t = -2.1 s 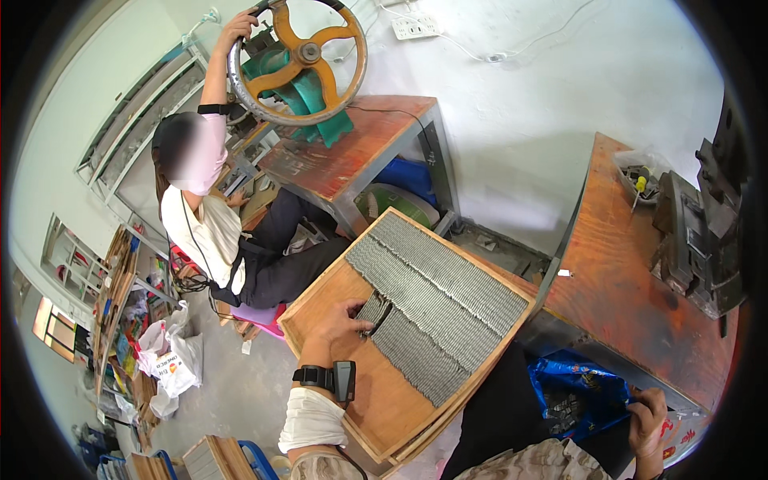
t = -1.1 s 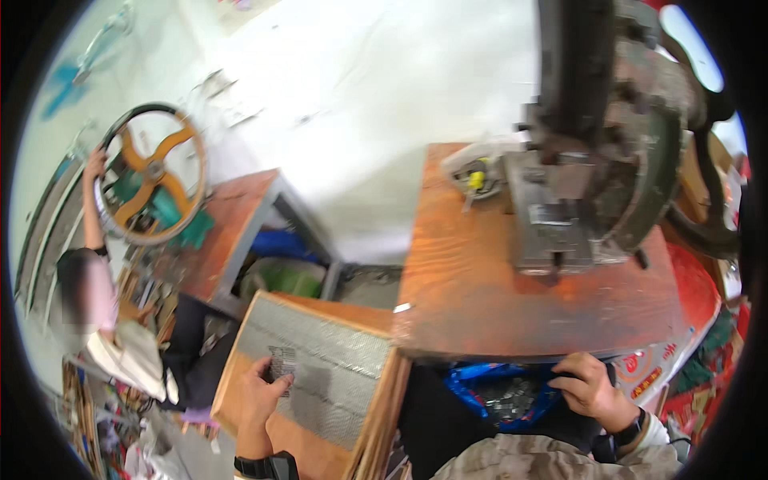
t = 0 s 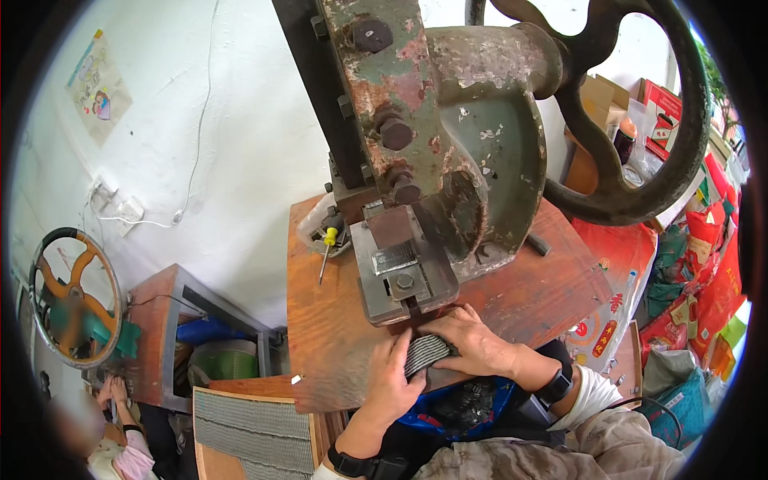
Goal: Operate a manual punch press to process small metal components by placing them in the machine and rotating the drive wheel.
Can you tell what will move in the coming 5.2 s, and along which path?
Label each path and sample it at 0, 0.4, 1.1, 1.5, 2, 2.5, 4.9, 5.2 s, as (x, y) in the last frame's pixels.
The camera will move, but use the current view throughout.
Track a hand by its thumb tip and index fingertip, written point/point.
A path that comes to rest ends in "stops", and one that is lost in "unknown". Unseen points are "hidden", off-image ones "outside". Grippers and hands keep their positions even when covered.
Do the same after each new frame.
bundle of ribbed metal strips: (427, 353) (429, 353) (381, 255) (389, 260) (400, 254) (402, 251) (372, 248) (322, 340)
left hand: (423, 372)/(408, 327) (424, 371)/(410, 338) (392, 253)/(365, 247) (366, 255)/(367, 240) (376, 256)/(378, 227) (376, 253)/(372, 229) (388, 253)/(363, 239) (340, 352)/(317, 337)
right hand: (440, 366)/(426, 324) (442, 362)/(425, 325) (449, 358)/(438, 336) (452, 336)/(447, 308) (398, 269)/(410, 220) (396, 270)/(409, 211) unknown

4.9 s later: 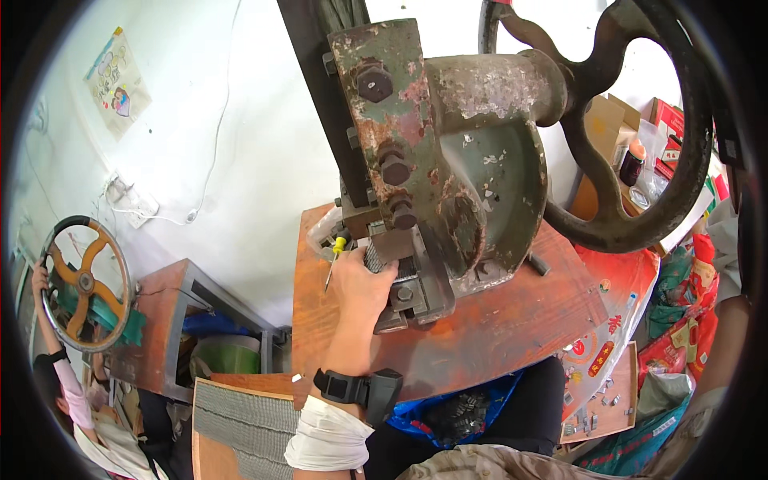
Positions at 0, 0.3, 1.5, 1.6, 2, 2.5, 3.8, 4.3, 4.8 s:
bundle of ribbed metal strips: (376, 258) (323, 341) (385, 395) (408, 411) hidden hidden hidden hidden hidden
bundle of ribbed metal strips: hidden hidden hidden hidden hidden (237, 464) (389, 267) (395, 269) (402, 261)
dark iron drive wheel with red grip: hidden (563, 87) (583, 88) stops
left hand: (390, 263)/(367, 248) (339, 353)/(318, 338) (357, 376)/(399, 379) (380, 390)/(417, 398) (304, 443)/(298, 439) (252, 466)/(242, 454) (396, 260)/(378, 249) (373, 268)/(377, 247) (383, 265)/(384, 241)

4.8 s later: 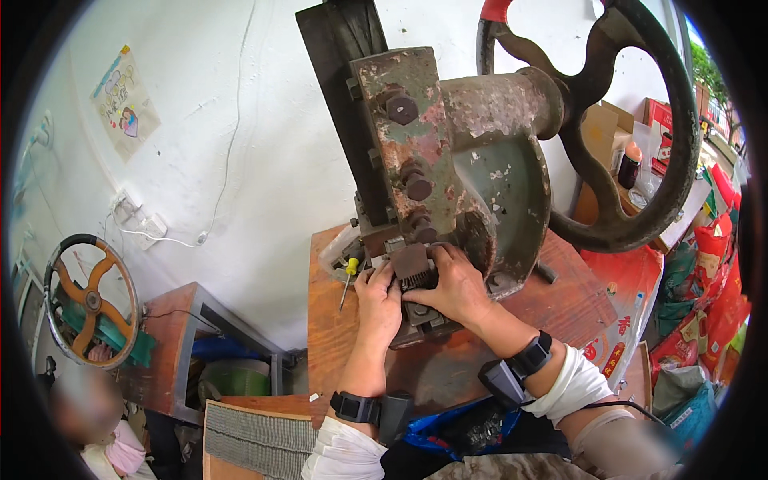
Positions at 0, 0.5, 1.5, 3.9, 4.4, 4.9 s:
bundle of ribbed metal strips: (415, 280) (414, 281) (418, 282) (382, 379) (413, 388) (426, 377)
left hand: (397, 285)/(397, 261) (396, 284)/(391, 260) (399, 286)/(398, 263) (391, 385)/(382, 367) (415, 401)/(387, 365) (424, 388)/(407, 363)

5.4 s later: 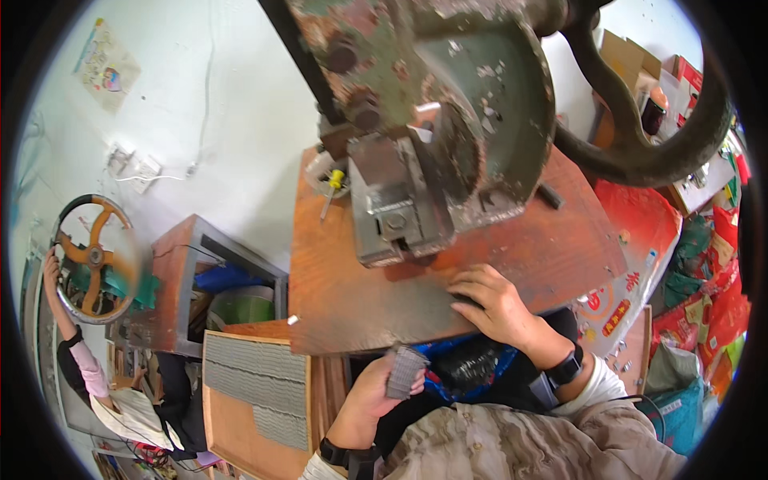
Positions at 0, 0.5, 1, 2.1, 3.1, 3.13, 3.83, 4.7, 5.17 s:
bundle of ribbed metal strips: hidden hidden (268, 418) (368, 209) (397, 196) (396, 198) (394, 203) (397, 204) (390, 212)
dark iron drive wheel with red grip: (584, 12) (584, 12) (584, 12) (584, 12) (584, 12) (584, 12) (584, 12) (580, 8) outside
left hand: (393, 346)/(419, 357) (256, 418)/(249, 413) (271, 425)/(260, 412) (368, 219)/(355, 210) (375, 209)/(377, 177) (376, 208)/(378, 176) (376, 207)/(371, 182) (378, 212)/(380, 183) (373, 223)/(371, 190)
right hand: (458, 308)/(456, 289) (467, 312)/(462, 298) (470, 306)/(464, 294) (454, 316)/(452, 305) (398, 214)/(421, 177) (396, 216)/(420, 176) (501, 170)/(507, 132) (698, 67)/(691, 65) (666, 146)/(671, 125)

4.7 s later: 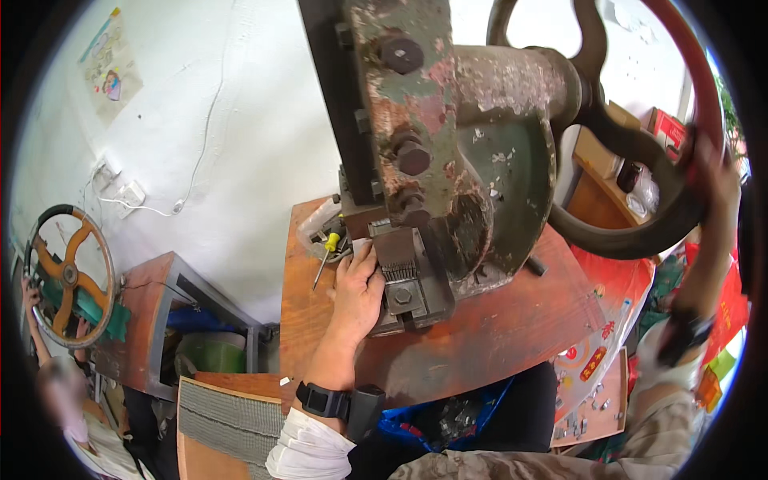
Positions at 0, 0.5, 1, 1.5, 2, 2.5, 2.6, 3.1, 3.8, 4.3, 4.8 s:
bundle of ribbed metal strips: (398, 271) (391, 279) (367, 254) (341, 355) (402, 370) (406, 363) (386, 380) (442, 420) hidden hidden hidden
bundle of ribbed metal strips: hidden hidden hidden hidden hidden hidden hidden hidden (261, 470) (256, 470) (355, 285)
left hand: (378, 277)/(380, 248) (373, 288)/(371, 255) (400, 262)/(378, 253) (352, 369)/(329, 350) (408, 384)/(373, 344) (421, 369)/(394, 350) (393, 368)/(389, 364) (415, 406)/(432, 408) (268, 477)/(251, 463) (258, 477)/(242, 467) (363, 308)/(341, 292)
right hand: (687, 146)/(679, 140) (650, 222)/(655, 199) unknown

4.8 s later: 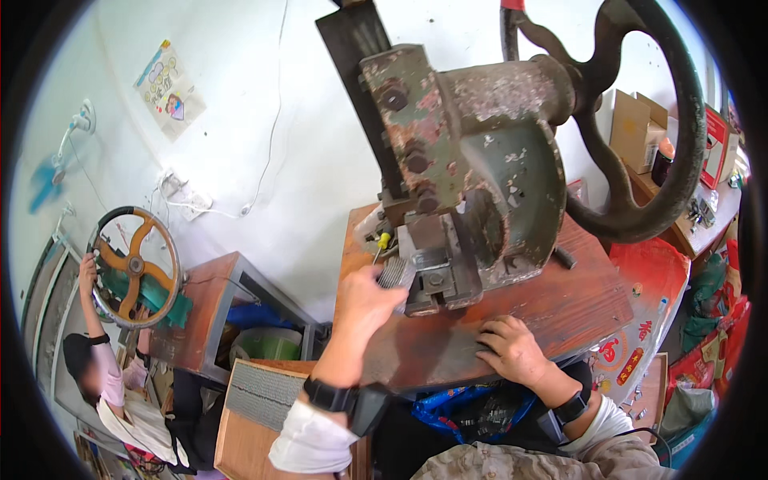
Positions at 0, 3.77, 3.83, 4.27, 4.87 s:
bundle of ribbed metal strips: (395, 275) (408, 248) (415, 249) (393, 347) (450, 356)
dark iron drive wheel with red grip: (589, 84) hidden hidden (604, 76) (586, 80)
left hand: (401, 294)/(383, 282) (427, 251)/(411, 243) (427, 253)/(409, 244) (403, 358)/(384, 339) (458, 369)/(438, 339)

